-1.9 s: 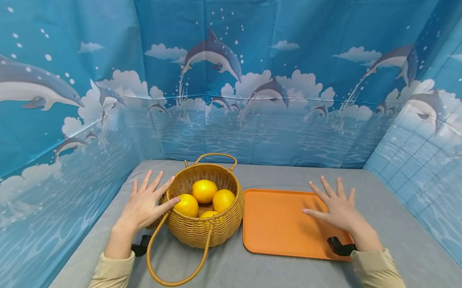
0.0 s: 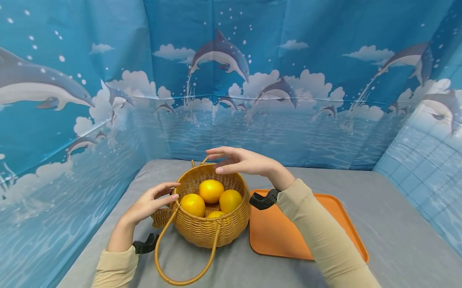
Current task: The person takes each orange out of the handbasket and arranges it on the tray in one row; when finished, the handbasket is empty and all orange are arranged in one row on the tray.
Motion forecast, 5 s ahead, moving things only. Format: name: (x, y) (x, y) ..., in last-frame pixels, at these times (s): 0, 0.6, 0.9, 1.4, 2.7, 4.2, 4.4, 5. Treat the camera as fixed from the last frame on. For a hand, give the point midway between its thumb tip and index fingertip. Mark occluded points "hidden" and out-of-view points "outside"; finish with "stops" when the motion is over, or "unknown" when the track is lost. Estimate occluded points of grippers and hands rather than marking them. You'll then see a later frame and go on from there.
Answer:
right hand: (219, 161) (202, 171) (199, 173) (195, 189) (198, 201) (201, 206) stops

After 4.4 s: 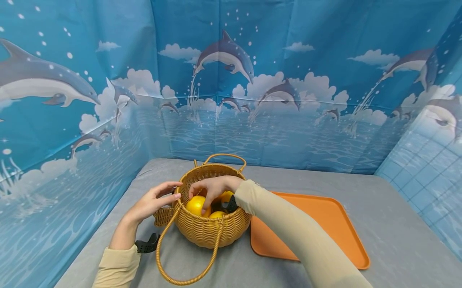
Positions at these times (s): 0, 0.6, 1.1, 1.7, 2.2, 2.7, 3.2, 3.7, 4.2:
yellow-orange citrus fruit: (198, 207) (198, 206) (199, 206) (199, 205) (206, 194) (227, 168) (260, 164) (270, 175) (271, 182)
right hand: (203, 207) (202, 207) (203, 207) (203, 204) (210, 188) (237, 161) (275, 160) (285, 172) (285, 180)

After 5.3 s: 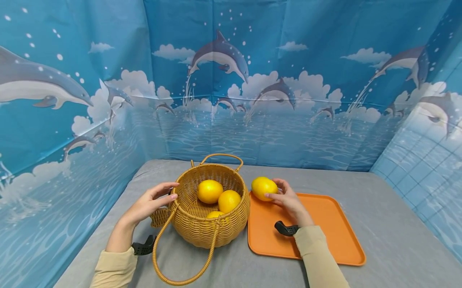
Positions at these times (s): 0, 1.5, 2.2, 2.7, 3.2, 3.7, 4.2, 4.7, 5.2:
right hand: (276, 187) (269, 191) (267, 188) (270, 189) (275, 185) (266, 167) (229, 143) (207, 161) (206, 177)

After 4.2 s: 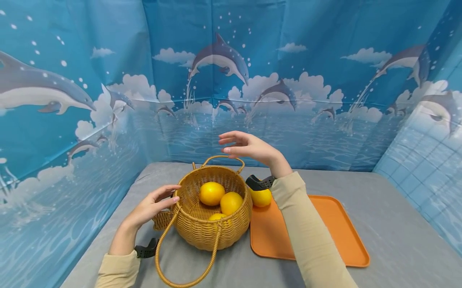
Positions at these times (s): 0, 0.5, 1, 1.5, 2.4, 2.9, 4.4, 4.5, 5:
yellow-orange citrus fruit: (212, 194) (212, 194) (212, 194) (210, 193) (208, 200) (206, 204) stops
right hand: (230, 144) (209, 163) (208, 179) (209, 189) (213, 198) (212, 199) stops

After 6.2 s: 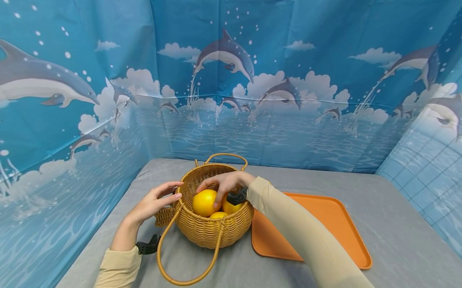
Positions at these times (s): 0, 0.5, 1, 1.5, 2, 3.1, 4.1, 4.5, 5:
yellow-orange citrus fruit: (206, 202) (206, 202) (206, 202) (208, 200) (205, 194) (245, 161) (294, 190) (292, 195) (289, 195)
right hand: (212, 199) (212, 198) (212, 199) (213, 199) (211, 191) (255, 159) (301, 187) (299, 190) (297, 190)

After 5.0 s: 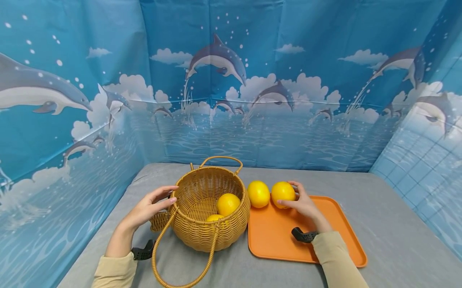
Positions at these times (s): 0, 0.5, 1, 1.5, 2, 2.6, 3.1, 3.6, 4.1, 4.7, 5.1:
right hand: (291, 191) (289, 191) (289, 192) (290, 191) (290, 191) (292, 188) (285, 175) (250, 153) (219, 178) (218, 196) (217, 197)

